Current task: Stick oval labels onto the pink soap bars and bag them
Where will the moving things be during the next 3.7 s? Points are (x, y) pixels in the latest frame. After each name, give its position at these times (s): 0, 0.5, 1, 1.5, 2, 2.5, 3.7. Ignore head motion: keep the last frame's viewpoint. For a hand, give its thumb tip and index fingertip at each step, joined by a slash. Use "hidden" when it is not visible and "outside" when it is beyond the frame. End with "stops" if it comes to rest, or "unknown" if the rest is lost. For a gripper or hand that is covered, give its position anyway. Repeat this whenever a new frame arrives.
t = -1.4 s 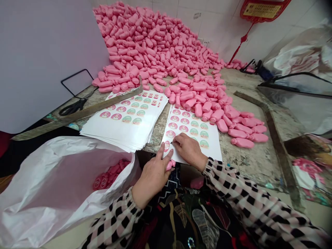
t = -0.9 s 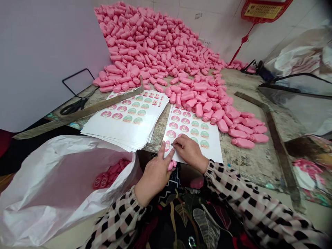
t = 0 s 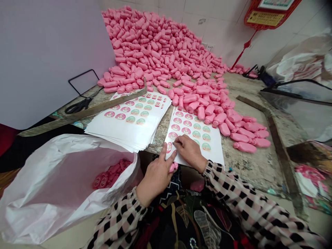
pink soap bar: (173, 167) (173, 168) (172, 168) (169, 160) (173, 160) stops
pink oval label: (169, 147) (169, 148) (173, 143) (175, 159) (176, 162) stops
small metal pick: hidden hidden (178, 141) (179, 153) (180, 155) (178, 155) hidden
left hand: (172, 168)/(177, 151) (173, 167)/(177, 150) (172, 169)/(176, 154) (165, 143)/(174, 149) (168, 141)/(179, 150) (167, 142)/(178, 149) (170, 144)/(180, 151)
right hand: (176, 143)/(175, 145) (172, 143)/(174, 146) (180, 140)/(179, 142) (184, 152)/(185, 154) (182, 156)/(184, 157) (180, 156)/(182, 156) (180, 158)/(183, 157)

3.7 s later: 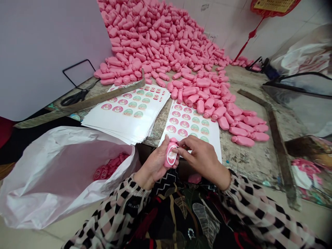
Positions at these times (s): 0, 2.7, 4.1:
left hand: (167, 136)/(178, 144) (127, 149)/(123, 137) (149, 170)/(154, 158)
right hand: (177, 150)/(180, 149) (244, 142)/(242, 140) (201, 162)/(193, 151)

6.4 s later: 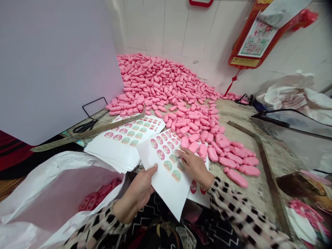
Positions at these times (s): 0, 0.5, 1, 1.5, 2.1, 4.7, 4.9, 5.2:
pink soap bar: hidden hidden hidden hidden hidden (204, 149) (206, 153) (180, 196)
partly used label sheet: (167, 165) (134, 156) (128, 140) (129, 140) (131, 140) (125, 137) stops
full label sheet: (199, 188) (199, 188) (178, 164) (179, 163) (179, 164) (182, 159) stops
left hand: (160, 166)/(162, 162) (115, 165)/(120, 158) (111, 150)/(110, 143) unknown
right hand: (182, 161)/(176, 153) (187, 149)/(183, 143) (184, 175)/(175, 165) (188, 194)/(178, 180) (185, 199)/(176, 186) (202, 154)/(207, 153) (207, 159)/(211, 157) (187, 190)/(187, 191)

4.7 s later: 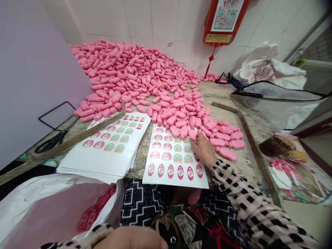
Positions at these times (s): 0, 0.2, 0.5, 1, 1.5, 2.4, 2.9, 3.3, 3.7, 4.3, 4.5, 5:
pink soap bar: (193, 135) (195, 138) (177, 190) (160, 182) (172, 176) (196, 156) stops
right hand: (192, 140)/(196, 138) (198, 144)/(201, 141) (182, 182)/(184, 183) (189, 169)/(186, 168) (207, 147)/(206, 141) (205, 139)/(203, 135) (202, 143)/(202, 143) (202, 143)/(202, 145) (201, 143)/(201, 145) (202, 144)/(201, 145) (202, 144)/(201, 146) (199, 141)/(199, 141)

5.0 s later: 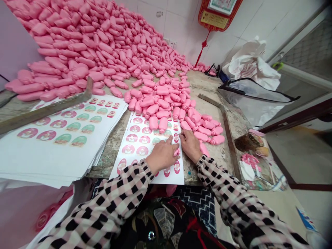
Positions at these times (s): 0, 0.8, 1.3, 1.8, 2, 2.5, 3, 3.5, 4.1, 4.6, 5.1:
pink soap bar: (176, 152) (176, 152) (159, 142) (151, 159) (151, 160) (149, 159) (149, 159) (149, 159) (157, 176) hidden hidden
pink oval label: (176, 138) (177, 138) (176, 139) (154, 161) (152, 161) (150, 159) (150, 158) (152, 156) hidden hidden hidden
left hand: (179, 157)/(178, 148) (179, 157)/(179, 147) (165, 142)/(168, 142) (144, 139)/(160, 148) (145, 141)/(159, 150) (141, 140)/(161, 145) (141, 140)/(162, 147) (160, 166)/(158, 154) (168, 184)/(167, 170) unknown
right hand: (181, 135)/(181, 135) (181, 133)/(181, 134) (180, 136)/(182, 136) (158, 154)/(161, 154) (156, 155)/(159, 155) (153, 155)/(156, 154) (152, 153)/(155, 152) (157, 153)/(158, 151) (153, 161)/(159, 150) (167, 171)/(162, 160) (200, 150)/(204, 147)

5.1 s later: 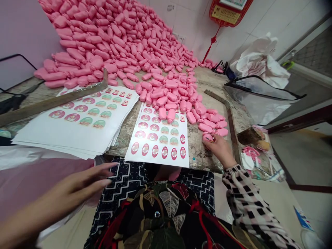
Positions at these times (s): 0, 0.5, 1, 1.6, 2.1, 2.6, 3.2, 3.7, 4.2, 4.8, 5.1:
pink soap bar: (208, 138) (168, 157) (185, 154) (185, 154) (184, 151) (183, 148) (168, 147) (167, 147) (167, 150) hidden hidden
pink oval label: (183, 139) (183, 139) (183, 139) (183, 139) (183, 139) (189, 133) (169, 145) (168, 146) (168, 148) hidden hidden
small metal pick: hidden (187, 143) (189, 137) (188, 140) (190, 138) (193, 135) (174, 146) (172, 147) hidden hidden hidden
left hand: (118, 179)/(126, 163) (177, 153)/(176, 149) (185, 159)/(187, 151) (184, 159)/(187, 148) (185, 160)/(188, 146) (188, 156)/(187, 147) (163, 128)/(176, 136) (161, 127)/(177, 136) (178, 156)/(172, 144) unknown
right hand: (205, 140)/(209, 137) (188, 147)/(184, 146) (191, 138)/(190, 138) (189, 140)/(189, 141) (187, 139)/(190, 141) (192, 133)/(197, 136) (175, 146)/(179, 149) (173, 147)/(176, 150) (181, 145)/(182, 144) (184, 134)/(184, 131) (191, 122)/(192, 118)

